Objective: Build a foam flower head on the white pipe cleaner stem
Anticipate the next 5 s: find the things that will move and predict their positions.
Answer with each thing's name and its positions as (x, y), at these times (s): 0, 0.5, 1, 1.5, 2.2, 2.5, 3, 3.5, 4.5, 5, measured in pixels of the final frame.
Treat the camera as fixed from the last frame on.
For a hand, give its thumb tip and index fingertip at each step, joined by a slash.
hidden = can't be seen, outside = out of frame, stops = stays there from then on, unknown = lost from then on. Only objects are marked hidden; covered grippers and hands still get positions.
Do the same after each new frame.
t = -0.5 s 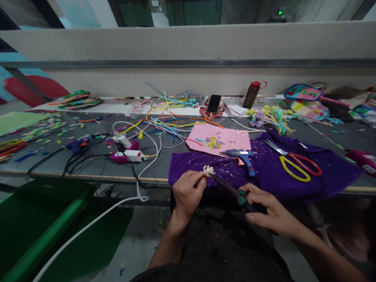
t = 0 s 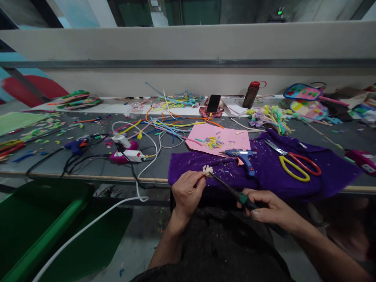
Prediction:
white flower head on pipe cleaner stem: (207, 170) (199, 170) (202, 171) stops
black and green long-tipped heating tool: (243, 199) (250, 198) (242, 197) (242, 198) (241, 198) (242, 198) (241, 198) (240, 198) (240, 198) (242, 200)
left hand: (203, 179)/(206, 176) (198, 176)/(200, 180) (199, 177)/(202, 179) (199, 178)/(203, 179) (201, 178)/(205, 178) (201, 178)/(205, 178) (199, 177)/(203, 175) (200, 177)/(203, 176) (201, 178)/(204, 175) (201, 178)/(204, 178)
right hand: (252, 216)/(251, 218) (265, 231)/(256, 218) (253, 223)/(251, 215) (253, 223)/(252, 215) (253, 222)/(253, 217) (252, 222)/(254, 215) (252, 222)/(254, 215) (251, 221)/(253, 215) (250, 221)/(250, 215) (257, 223)/(250, 221)

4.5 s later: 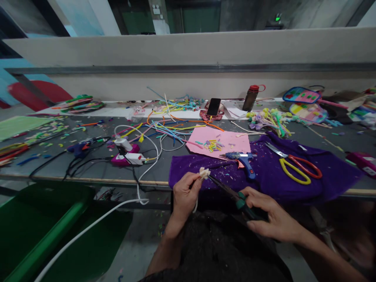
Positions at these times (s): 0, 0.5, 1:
right hand: (250, 225)/(250, 218) (258, 226)/(250, 224) (254, 229)/(256, 221)

